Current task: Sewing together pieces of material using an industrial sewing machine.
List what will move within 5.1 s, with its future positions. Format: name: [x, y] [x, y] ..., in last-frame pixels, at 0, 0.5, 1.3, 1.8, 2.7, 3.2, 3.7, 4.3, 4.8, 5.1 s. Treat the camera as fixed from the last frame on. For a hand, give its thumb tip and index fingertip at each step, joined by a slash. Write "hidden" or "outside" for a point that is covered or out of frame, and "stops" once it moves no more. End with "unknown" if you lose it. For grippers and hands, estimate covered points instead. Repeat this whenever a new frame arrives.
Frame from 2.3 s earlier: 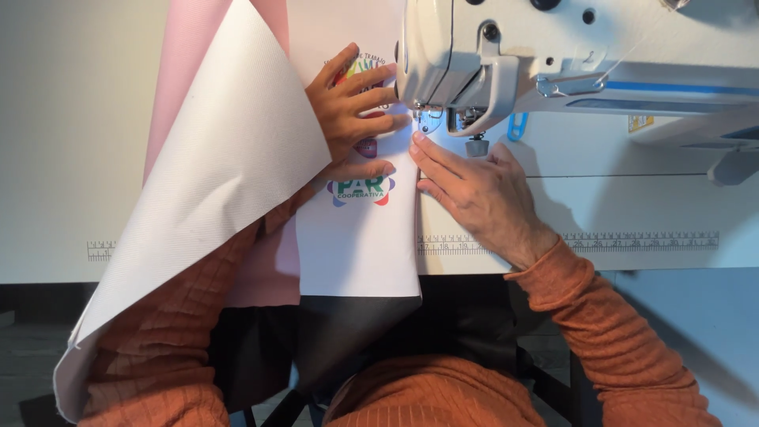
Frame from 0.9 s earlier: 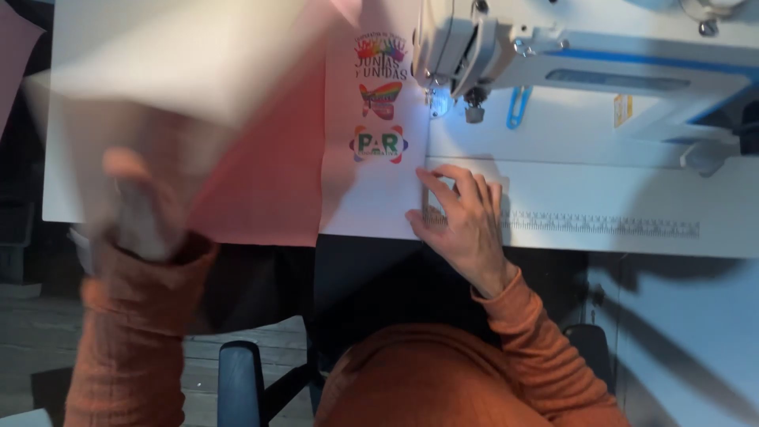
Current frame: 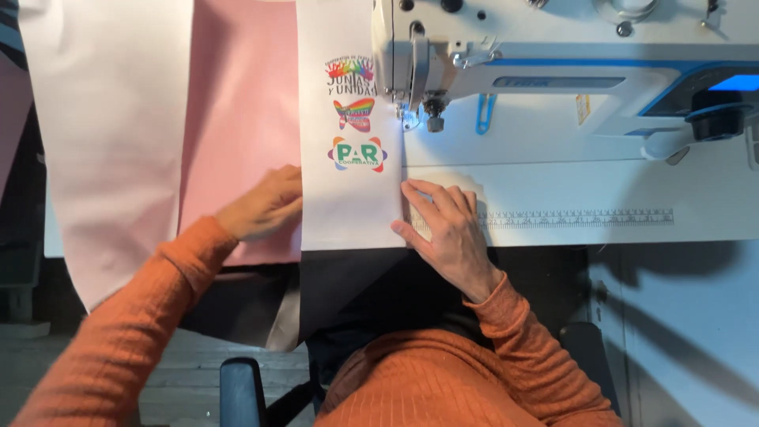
pink, white and black fabric bag with logos: [291, 160] [290, 151] [298, 150] [297, 144] [290, 146] [287, 137] [283, 122] [279, 108] [277, 100] [283, 112]
left hand: [309, 202]/[317, 196] [351, 200]/[359, 185] [324, 174]/[333, 164] [385, 182]/[395, 140] [383, 181]/[398, 141] [381, 169]/[397, 130] [380, 152]/[396, 115] [381, 133]/[382, 104] [380, 123]/[376, 94] [391, 169]/[402, 148]
right hand: [394, 227]/[407, 187] [397, 214]/[409, 166] [400, 212]/[402, 163] [400, 215]/[407, 166] [400, 220]/[402, 181] [404, 205]/[404, 167] [404, 185]/[403, 149] [404, 164]/[403, 130] [405, 160]/[405, 123] [409, 176]/[412, 145]

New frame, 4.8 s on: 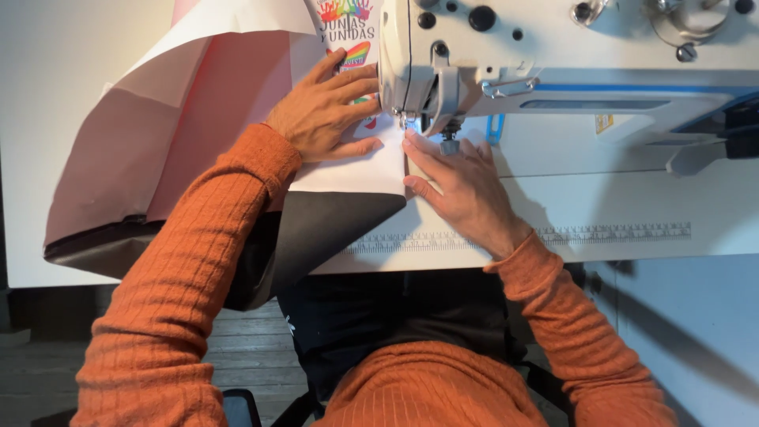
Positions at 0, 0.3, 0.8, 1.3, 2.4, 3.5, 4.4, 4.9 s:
pink, white and black fabric bag with logos: [261, 119] [269, 135] [279, 158] [281, 150] [272, 145] [263, 125] stops
left hand: [378, 142]/[373, 106] [391, 198]/[402, 171] [384, 219]/[393, 192] [386, 227]/[392, 192] [390, 240]/[394, 171] [382, 200]/[394, 140] [396, 198]/[396, 170] [396, 197]/[395, 171]
right hand: [406, 186]/[406, 145] [411, 206]/[414, 173] [406, 227]/[404, 200] [412, 230]/[404, 202] [409, 229]/[408, 198] [400, 207]/[406, 159] [421, 187]/[405, 162] [431, 191]/[408, 168]

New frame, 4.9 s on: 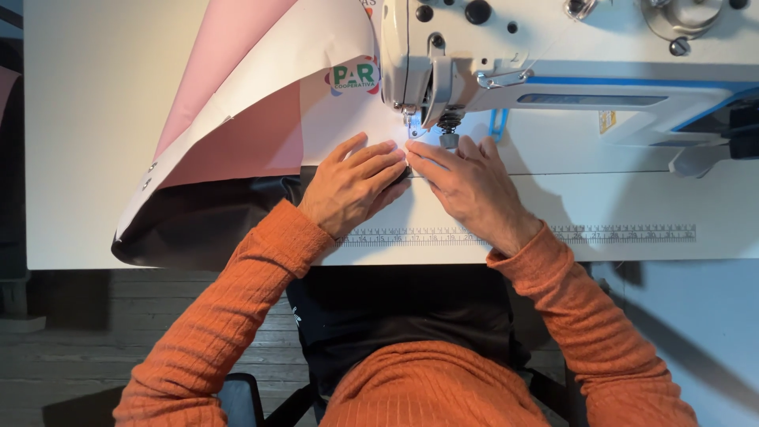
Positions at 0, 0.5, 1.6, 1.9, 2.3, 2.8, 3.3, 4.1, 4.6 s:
pink, white and black fabric bag with logos: [273, 119] [273, 115] [272, 128] [274, 126] [273, 117] [269, 110] [267, 104] [270, 96] [267, 89]
blue thread snips: [498, 122] [498, 122] [498, 122] [498, 122] [498, 122] [498, 122] [498, 122] [498, 122] [478, 109]
left hand: [400, 186]/[399, 161] [355, 221]/[301, 175] [396, 186]/[401, 162] [396, 181]/[401, 158] [396, 173]/[402, 148] [393, 158]/[399, 136] [395, 144]/[395, 125] stops
right hand: [434, 181]/[412, 157] [416, 190]/[414, 160] [569, 190]/[578, 172] [638, 198]/[650, 184] [635, 186]/[678, 162] [633, 182]/[679, 157] [640, 184]/[680, 162] [637, 196]/[685, 171] [462, 120]/[464, 99]

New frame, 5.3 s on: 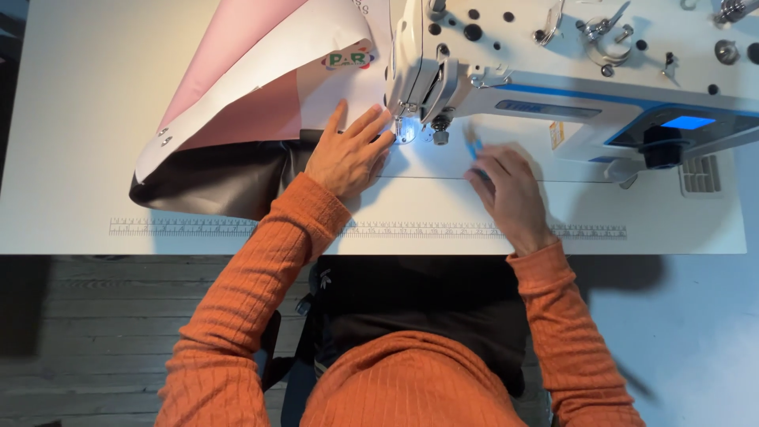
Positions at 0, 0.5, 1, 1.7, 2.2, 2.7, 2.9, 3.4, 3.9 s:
pink, white and black fabric bag with logos: [279, 101] [214, 147] [200, 173] [194, 180] [181, 175] [171, 178] [169, 182] stops
blue thread snips: [474, 144] [494, 187] [376, 194] [345, 198] [343, 201] [316, 194] [312, 187] [311, 185] [308, 180]
left hand: [381, 156]/[383, 138] [339, 197]/[337, 173] [310, 204]/[312, 181] [319, 208]/[307, 183] [294, 202]/[294, 181] [280, 198]/[278, 177] stops
right hand: [467, 183]/[474, 163] [495, 197]/[500, 182] [387, 192]/[369, 211] [349, 179]/[342, 215] [347, 183]/[342, 220] [319, 175]/[314, 212] [315, 170]/[311, 207] [311, 170]/[313, 202] [313, 165]/[314, 198]

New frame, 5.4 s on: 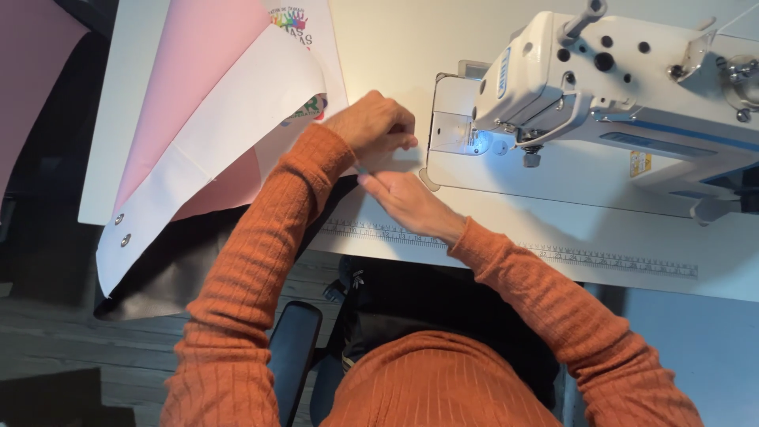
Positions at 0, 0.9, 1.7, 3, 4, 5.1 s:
pink, white and black fabric bag with logos: [219, 148] [219, 148] [219, 148] [170, 305] outside outside
blue thread snips: hidden [516, 232] [548, 192] hidden hidden hidden
left hand: [415, 139]/[406, 139] [449, 148]/[449, 108] [437, 206]/[444, 147] [191, 401]/[173, 360] outside outside
right hand: [365, 178]/[381, 198] [500, 234]/[522, 245] [538, 206]/[554, 210] outside/[105, 363] outside [155, 418]/[179, 424]

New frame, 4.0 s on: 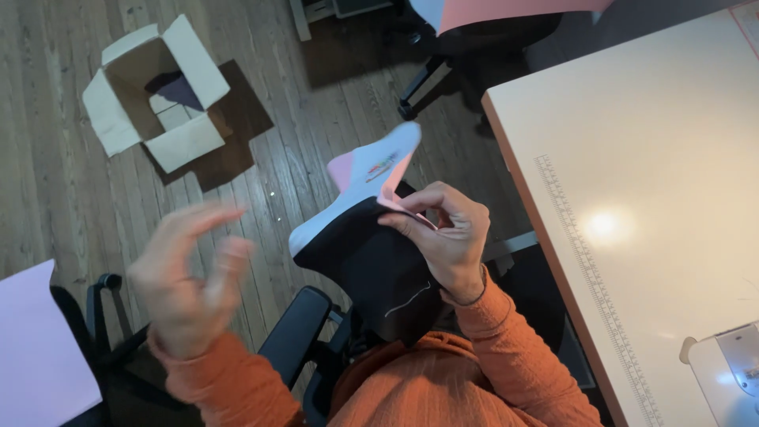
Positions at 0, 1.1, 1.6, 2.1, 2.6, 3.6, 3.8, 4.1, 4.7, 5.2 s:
pink, white and black fabric bag with logos: [374, 225] [416, 254] [421, 263] [414, 254] [417, 246] [416, 247] [421, 251] [420, 248] [423, 262] [440, 202]
left hand: [266, 239]/[260, 211] [443, 231]/[473, 208] [445, 261]/[452, 220] [440, 260]/[448, 244] [444, 267]/[429, 253] [440, 260]/[444, 242] [451, 264]/[445, 241] [448, 261]/[445, 241] [450, 246]/[454, 231] outside
right hand: [386, 222]/[402, 207] [474, 237]/[467, 254] [464, 248]/[464, 255] [449, 258]/[463, 252] [462, 255]/[473, 257] [467, 251]/[475, 245] [471, 249]/[477, 243] [465, 247]/[473, 244] [465, 249]/[472, 248] [718, 290]/[689, 285]

